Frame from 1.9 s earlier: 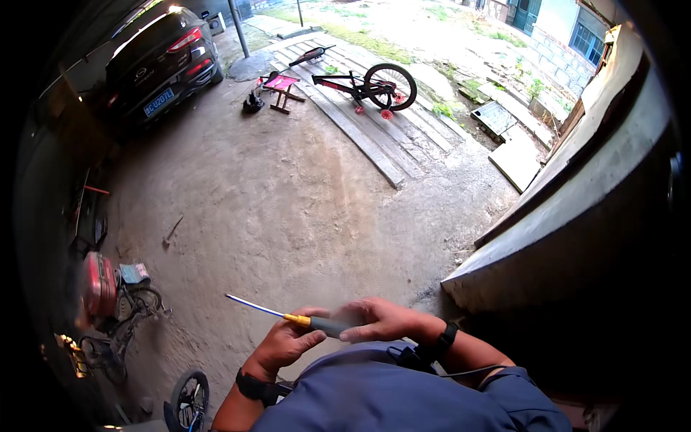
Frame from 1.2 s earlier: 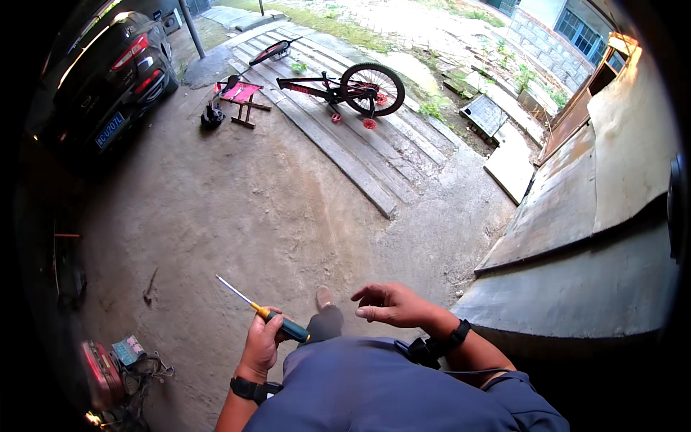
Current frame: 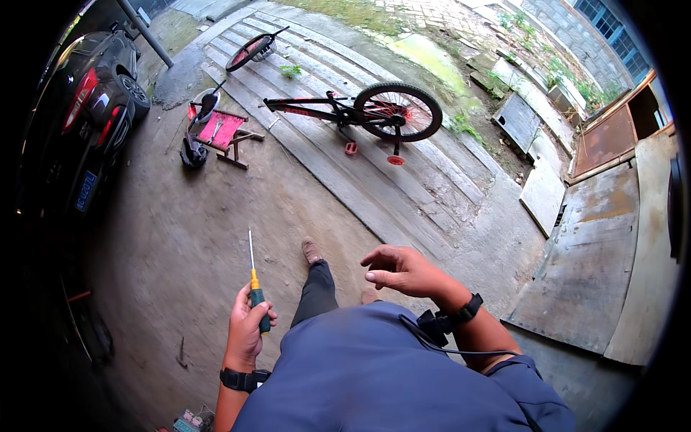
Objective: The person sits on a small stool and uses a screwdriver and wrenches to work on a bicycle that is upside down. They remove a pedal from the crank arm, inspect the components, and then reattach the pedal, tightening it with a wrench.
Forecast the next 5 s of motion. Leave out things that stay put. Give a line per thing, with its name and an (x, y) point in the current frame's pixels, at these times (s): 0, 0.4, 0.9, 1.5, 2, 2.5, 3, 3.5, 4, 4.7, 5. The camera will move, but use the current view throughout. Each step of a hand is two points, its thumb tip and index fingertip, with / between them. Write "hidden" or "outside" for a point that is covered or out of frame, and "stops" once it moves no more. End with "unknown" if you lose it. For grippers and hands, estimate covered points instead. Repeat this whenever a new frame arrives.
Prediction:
green and yellow screwdriver: (255, 282) (219, 195) (214, 135) (212, 106) (191, 107) (187, 102) (225, 88) (245, 102) (242, 113) (246, 135) (250, 137)
left hand: (266, 303)/(256, 282) (220, 210)/(220, 200) (215, 140)/(214, 141) (212, 107)/(212, 113) (189, 109)/(192, 114) (184, 104)/(189, 110) (214, 94)/(225, 94) (233, 106)/(238, 107) (221, 134)/(222, 143) (215, 159)/(217, 173) (217, 152)/(224, 159)
right hand: (368, 275)/(364, 265) (295, 170)/(298, 164) (277, 70)/(278, 68) (209, 2)/(199, 2) (155, 33)/(147, 35) (176, 66)/(175, 65) (215, 88)/(222, 95) (236, 100)/(238, 106) (234, 113)/(236, 117) (239, 134)/(241, 138) (243, 137)/(245, 140)

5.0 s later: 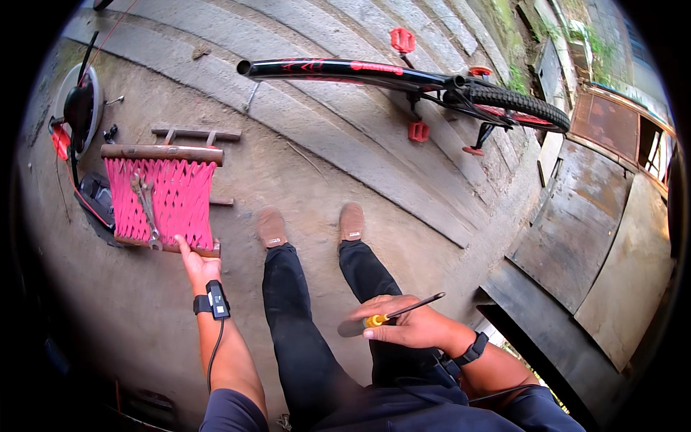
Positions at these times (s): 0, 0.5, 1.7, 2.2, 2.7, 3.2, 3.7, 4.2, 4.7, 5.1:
green and yellow screwdriver: (377, 321) (390, 328) (558, 324) (586, 286) (567, 224) (538, 204) (523, 193) (530, 173) (543, 171) (550, 183)
wooden stool with pink woven seat: (163, 199) (169, 209) (490, 273) (518, 252) (508, 215) (489, 240) (473, 250) (462, 255) (455, 245) (454, 242)
left hand: (174, 234)/(189, 228) (174, 250)/(185, 254) (436, 295)/(421, 296) (479, 253)/(454, 242) (477, 221)/(460, 216) (462, 241)/(450, 233) (451, 252)/(439, 244) (445, 261)/(434, 249) (439, 253)/(435, 247) (444, 251)/(435, 242)
right hand: (367, 336)/(353, 319) (378, 344)/(362, 326) (552, 335)/(551, 324) (583, 294)/(578, 281) (565, 230)/(559, 221) (535, 210)/(530, 202) (521, 197)/(515, 190) (528, 177)/(521, 169) (538, 175)/(536, 165) (547, 187)/(544, 176)

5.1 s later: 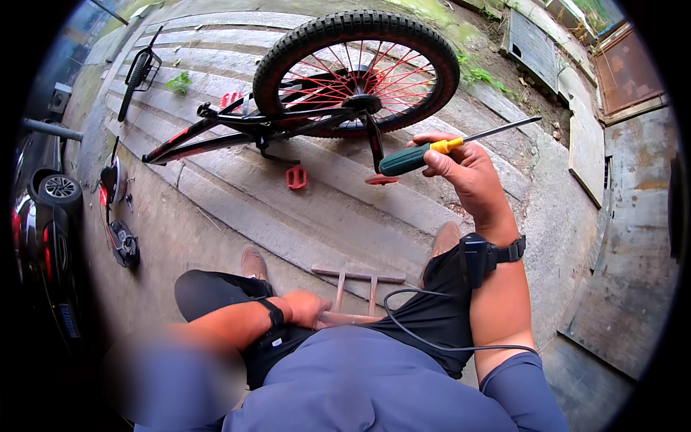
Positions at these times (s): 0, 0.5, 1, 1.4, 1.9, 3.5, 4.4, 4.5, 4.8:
green and yellow screwdriver: (445, 146) (436, 135) (434, 137) (433, 138) (437, 145) (420, 189) (375, 217) (367, 218) (331, 217)
left hand: (330, 326)/(323, 312) (331, 331)/(323, 312) (330, 327)/(324, 311) (331, 326)/(328, 311) (329, 330)/(328, 310) (341, 325)/(341, 296) (339, 270)/(329, 252) (340, 265)/(327, 250) (314, 217)/(324, 230)
right hand: (427, 155)/(417, 140) (421, 157)/(409, 146) (417, 156)/(410, 155) (415, 154)/(411, 156) (419, 157)/(422, 147) (418, 207)/(417, 194) (380, 214)/(384, 211) (375, 215)/(377, 212) (340, 232)/(338, 221)

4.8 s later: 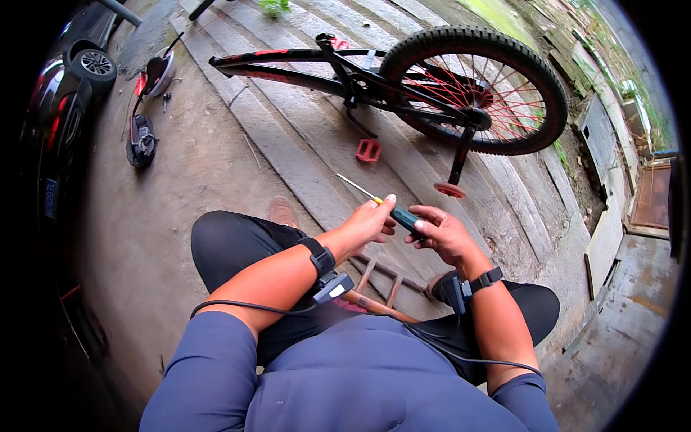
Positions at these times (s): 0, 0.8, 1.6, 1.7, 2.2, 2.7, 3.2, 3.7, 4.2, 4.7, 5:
green and yellow screwdriver: (381, 202) (190, 119) (184, 141) stops
wooden stool with pink woven seat: (365, 303) (365, 303) (365, 303) (365, 303) (363, 290) (363, 292) (360, 291) (362, 300) (363, 322) (378, 311) (378, 311)
left hand: (393, 198)/(391, 214) (171, 124)/(190, 122) (286, 110)/(275, 102) (288, 107)/(277, 100) (298, 103)/(287, 96) (307, 104)/(295, 96) (325, 108)/(312, 99) (353, 116)/(338, 107) (369, 148)/(362, 149) (361, 190)/(353, 195) (359, 199)/(353, 206)
right hand: (418, 223)/(411, 212) (407, 239)/(404, 224) (467, 285)/(463, 273) (446, 300)/(443, 287) (404, 303)/(403, 299) (399, 308)/(397, 302) (394, 309)/(391, 299) (386, 319)/(380, 313) (381, 331)/(378, 320) (388, 350)/(391, 357) (359, 359)/(372, 366)

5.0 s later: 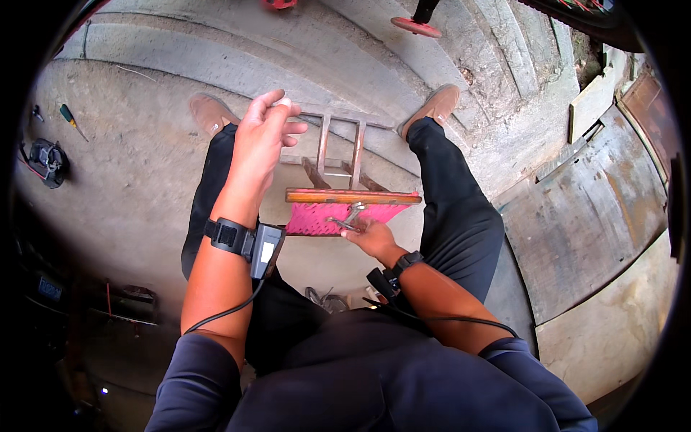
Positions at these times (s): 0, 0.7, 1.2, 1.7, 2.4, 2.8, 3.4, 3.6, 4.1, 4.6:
silver combination wrench with ring end: (343, 225) (343, 224) hidden hidden hidden hidden (408, 145) (396, 162) (404, 142) (502, 56)
silver open-end wrench: (352, 216) (364, 215) (349, 221) (339, 221) (340, 239) (386, 140) (450, 129) (443, 159) (445, 125) (512, 119)
left hand: (286, 99)/(282, 93) (285, 109)/(287, 104) (285, 110)/(287, 103) (280, 113)/(281, 106) (292, 82)/(294, 74) (291, 21)/(292, 15) (316, 58)/(315, 38) (389, 176)/(390, 136) (403, 185)/(400, 178) (494, 116)/(500, 91)
right hand: (344, 230)/(357, 225) (350, 216)/(361, 218) (347, 227)/(353, 221) (332, 226)/(343, 223) (337, 248)/(341, 239) (372, 154)/(374, 149) (428, 135)/(403, 136) (432, 177)/(405, 173) (454, 133)/(418, 123) (536, 126)/(518, 98)

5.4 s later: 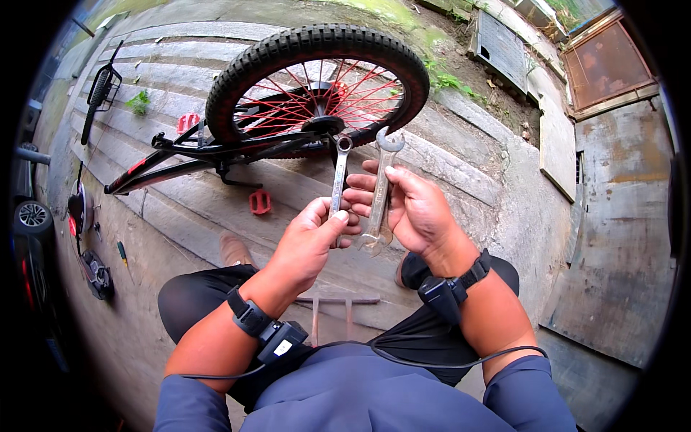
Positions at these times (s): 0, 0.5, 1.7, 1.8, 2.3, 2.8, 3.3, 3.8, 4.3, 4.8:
silver combination wrench with ring end: (338, 190) (335, 211) (313, 206) (313, 206) (308, 209) (296, 214) (310, 219) (313, 217) (320, 219) hidden
silver open-end wrench: (381, 189) (372, 195) (357, 195) (357, 197) (351, 196) (310, 227) hidden hidden hidden hidden
rusty open-end wrench: hidden hidden (375, 213) (374, 213) (370, 212) (382, 185) (376, 187) (372, 189) stops
left hand: (345, 211)/(350, 206) (353, 237)/(351, 225) (334, 230)/(331, 218) (334, 231)/(331, 219) (330, 233)/(326, 221) (315, 235)/(311, 227) (327, 240)/(325, 233) (328, 241)/(326, 232) (329, 241)/(331, 235) unknown
right hand: (391, 170)/(366, 164) (384, 176)/(358, 171) (368, 174)/(353, 173) (367, 174)/(352, 174) (362, 174)/(351, 179) (394, 150)/(364, 160) (403, 141)/(359, 161) (402, 142)/(355, 161) (400, 141)/(356, 157) (380, 155)/(356, 162)

